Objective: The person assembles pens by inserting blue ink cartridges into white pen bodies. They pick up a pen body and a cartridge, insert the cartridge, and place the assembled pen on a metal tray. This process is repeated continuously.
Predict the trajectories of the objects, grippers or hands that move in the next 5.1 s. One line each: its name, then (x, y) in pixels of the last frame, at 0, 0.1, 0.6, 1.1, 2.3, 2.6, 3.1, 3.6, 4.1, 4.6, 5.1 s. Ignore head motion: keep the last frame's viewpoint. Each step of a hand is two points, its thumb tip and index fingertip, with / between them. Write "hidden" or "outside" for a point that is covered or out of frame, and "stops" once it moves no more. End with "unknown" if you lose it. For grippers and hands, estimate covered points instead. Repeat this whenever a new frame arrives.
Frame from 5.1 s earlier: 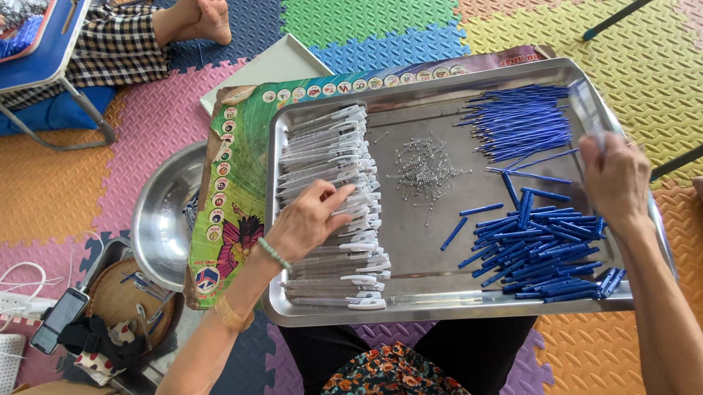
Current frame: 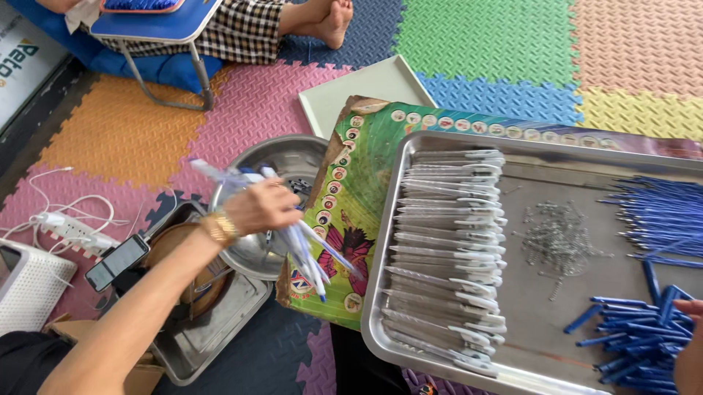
clear pen with blue top: hidden hidden outside outside outside outside (550, 271) (691, 311) (660, 311) (681, 321) (679, 330)
bunch of white and blue pens: (283, 225) (313, 225) (366, 229) (358, 239) (366, 234) stops
white pen body: hidden hidden hidden hidden (334, 204) (354, 209) (500, 271) (511, 288) (517, 295) (525, 301) (525, 303)
left hand: (299, 209)/(288, 215) (336, 226)/(321, 223) (374, 202)/(378, 215) (339, 198)/(378, 203) (349, 224)/(361, 222) (349, 217)/(348, 213) (485, 252)/(488, 216) (513, 286)/(527, 259) (523, 302)/(533, 275) (529, 311)/(539, 279) (531, 307)/(544, 281)
right hand: outside/(681, 302) outside/(681, 312) (697, 330)/(666, 321) (690, 335)/(660, 328) (686, 318)/(667, 317) (698, 320)/(671, 315) (526, 309)/(505, 288) (622, 296)/(580, 310) (546, 288)/(558, 283) (559, 300)/(567, 295) (554, 296)/(569, 293)

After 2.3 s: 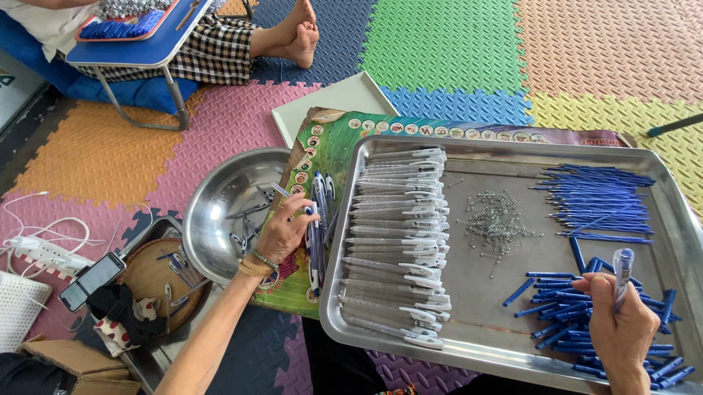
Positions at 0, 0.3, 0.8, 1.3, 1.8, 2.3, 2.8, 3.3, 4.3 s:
clear pen with blue top: (622, 276) (639, 271) (473, 240) (577, 259) (552, 261) (567, 267) (565, 274) (514, 335) (553, 258)
white pen body: (292, 200) (298, 195) (425, 240) (440, 257) (447, 263) (452, 267) (453, 269) (450, 269) (465, 272)
left hand: (308, 218)/(317, 215) (295, 203)/(291, 198) (410, 223)/(413, 194) (440, 254)/(453, 231) (450, 268)/(460, 245) (455, 275)/(464, 247) (457, 271)/(469, 249) (457, 269)/(463, 247) (461, 272)/(483, 255)
right hand: (598, 276)/(586, 279) (600, 273)/(583, 274) (454, 274)/(440, 260) (527, 254)/(498, 270) (467, 253)/(476, 248) (478, 262)/(483, 257) (473, 259)/(484, 254) (465, 273)/(461, 272) (499, 249)/(481, 250)

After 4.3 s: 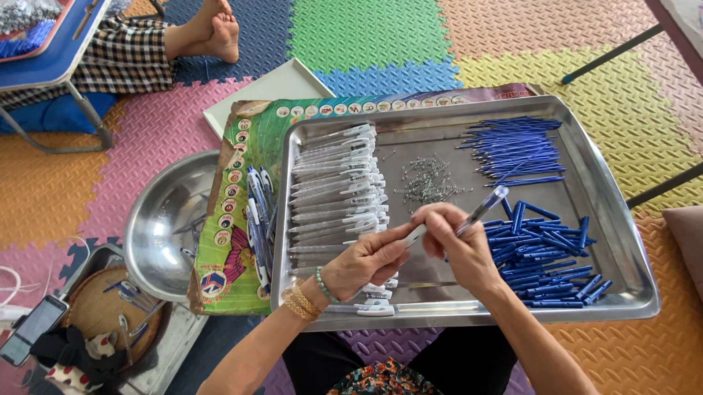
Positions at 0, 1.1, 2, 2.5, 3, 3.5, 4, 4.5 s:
clear pen with blue top: (478, 213) (468, 198) (579, 158) (539, 149) (518, 178) (523, 198) (540, 195) (563, 185)
white pen body: (404, 241) (394, 201) (382, 183) (417, 179) (339, 173) hidden hidden hidden
white pen body: hidden hidden hidden hidden hidden hidden (257, 237) (242, 239)
left hand: (400, 243)/(419, 222) (419, 208)/(412, 208) (403, 181)/(403, 181) (438, 188)/(433, 184) (362, 177)/(369, 162) (338, 172)/(340, 154) (264, 231)/(243, 213) (241, 220)/(239, 219)
right hand: (429, 214)/(414, 218) (448, 199)/(425, 207) (550, 168)/(544, 175) (511, 168)/(505, 172) (511, 195)/(517, 190) (521, 214)/(522, 209) (537, 207)/(546, 201) (549, 192)/(552, 207)

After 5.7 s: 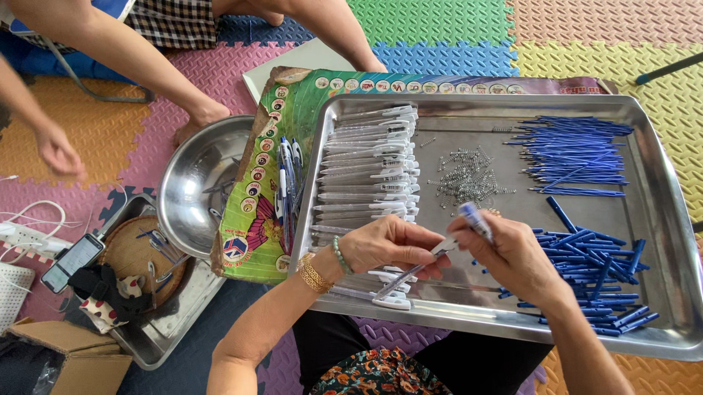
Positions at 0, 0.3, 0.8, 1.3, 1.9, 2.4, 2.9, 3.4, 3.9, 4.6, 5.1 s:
clear pen with blue top: (477, 223) (569, 240) (539, 244) (526, 262) (545, 223) (513, 204) (500, 243) (626, 199) (604, 242) (605, 147) (641, 153)
white pen body: (417, 267) (429, 244) (431, 243) (430, 241) (438, 245) (442, 267) (433, 276) (429, 291) (426, 287) (415, 204) (413, 167)
blue ink cartridge: hidden hidden hidden hidden hidden hidden hidden (495, 246) (495, 230) (521, 177) hidden
left hand: (426, 261)/(447, 245) (430, 246)/(446, 224) (433, 247)/(448, 220) (436, 246)/(448, 220) (445, 250)/(463, 222) (443, 270)/(467, 229) (440, 280)/(469, 244) (438, 298)/(475, 251) (438, 287)/(474, 248) (433, 207)/(446, 190) (435, 167)/(428, 168)
right hand: (462, 233)/(454, 231) (526, 212)/(489, 238) (455, 233)/(468, 229) (455, 236)/(462, 238) (503, 207)/(486, 190) (480, 208)/(467, 230) (478, 224)/(477, 240) (581, 192)/(584, 236) (595, 249)/(607, 285) (567, 153)/(547, 162) (594, 154)/(580, 164)

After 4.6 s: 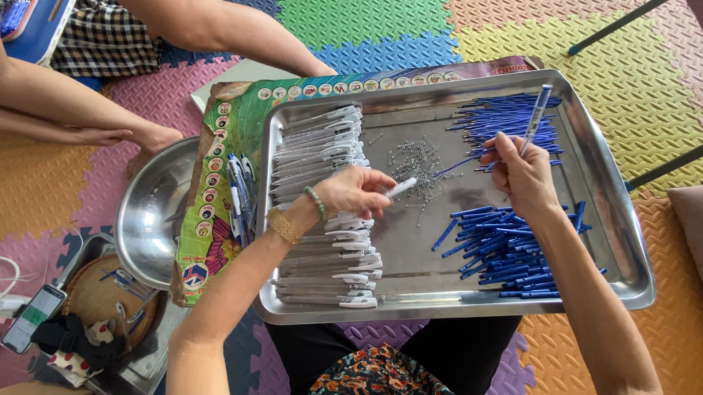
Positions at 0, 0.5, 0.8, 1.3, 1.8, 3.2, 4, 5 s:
clear pen with blue top: (534, 123) (565, 124) (596, 121) (579, 131) (569, 135) (561, 153) (533, 158) (447, 204)
white pen body: (371, 203) (366, 166) (310, 140) hidden hidden hidden hidden hidden
white pen body: hidden hidden hidden hidden hidden (253, 217) (258, 217) (355, 203)
left hand: (387, 203)/(399, 185) (387, 163)/(380, 166) (330, 153)/(335, 136) (321, 144)/(332, 134) (338, 149)/(333, 124) (140, 227)/(143, 220) (256, 230)/(243, 217) (351, 224)/(357, 188)
right hand: (502, 133)/(486, 144) (526, 130)/(516, 142) (575, 131)/(581, 132) (553, 138)/(547, 138) (543, 145)/(539, 144) (545, 156)/(547, 160) (523, 163)/(531, 167) (376, 204)/(386, 198)

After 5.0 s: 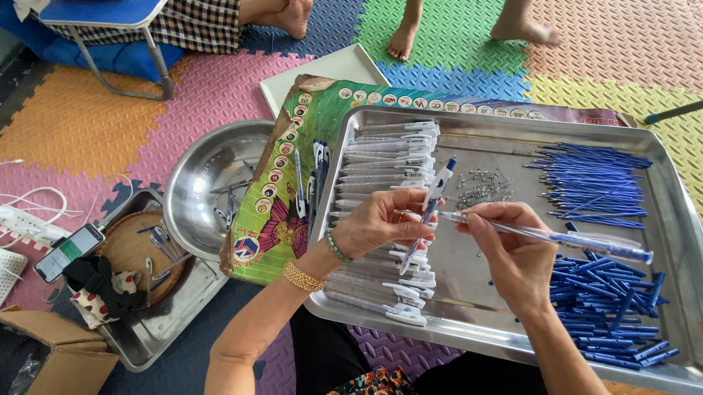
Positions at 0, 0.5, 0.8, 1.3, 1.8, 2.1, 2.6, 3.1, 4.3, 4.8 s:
clear pen with blue top: (547, 236) (542, 238) (544, 235) (549, 245) (540, 252) (536, 258) (507, 315) (572, 241) (583, 202) (531, 195)
white pen body: (427, 215) (433, 225) (434, 226) (437, 235) (431, 247) (431, 255) (437, 254) (442, 264) (433, 238) (442, 198)
blue pen plunger: hidden hidden hidden hidden hidden hidden hidden (484, 227) (529, 253) (502, 233)
left hand: (429, 234)/(439, 200) (436, 243)/(444, 207) (443, 240)/(447, 210) (449, 248)/(454, 223) (446, 259)/(450, 234) (445, 263)/(453, 240) (452, 260)/(456, 242) (455, 274)/(467, 257) (455, 244)/(472, 221) (461, 195)/(469, 201)
right hand: (465, 219)/(475, 215) (462, 217)/(471, 214) (463, 217)/(473, 217) (471, 226)/(480, 225) (467, 237)/(473, 234) (466, 246)/(473, 242) (453, 262)/(456, 263) (522, 231)/(498, 225) (536, 218)/(519, 226) (503, 203)/(491, 214)

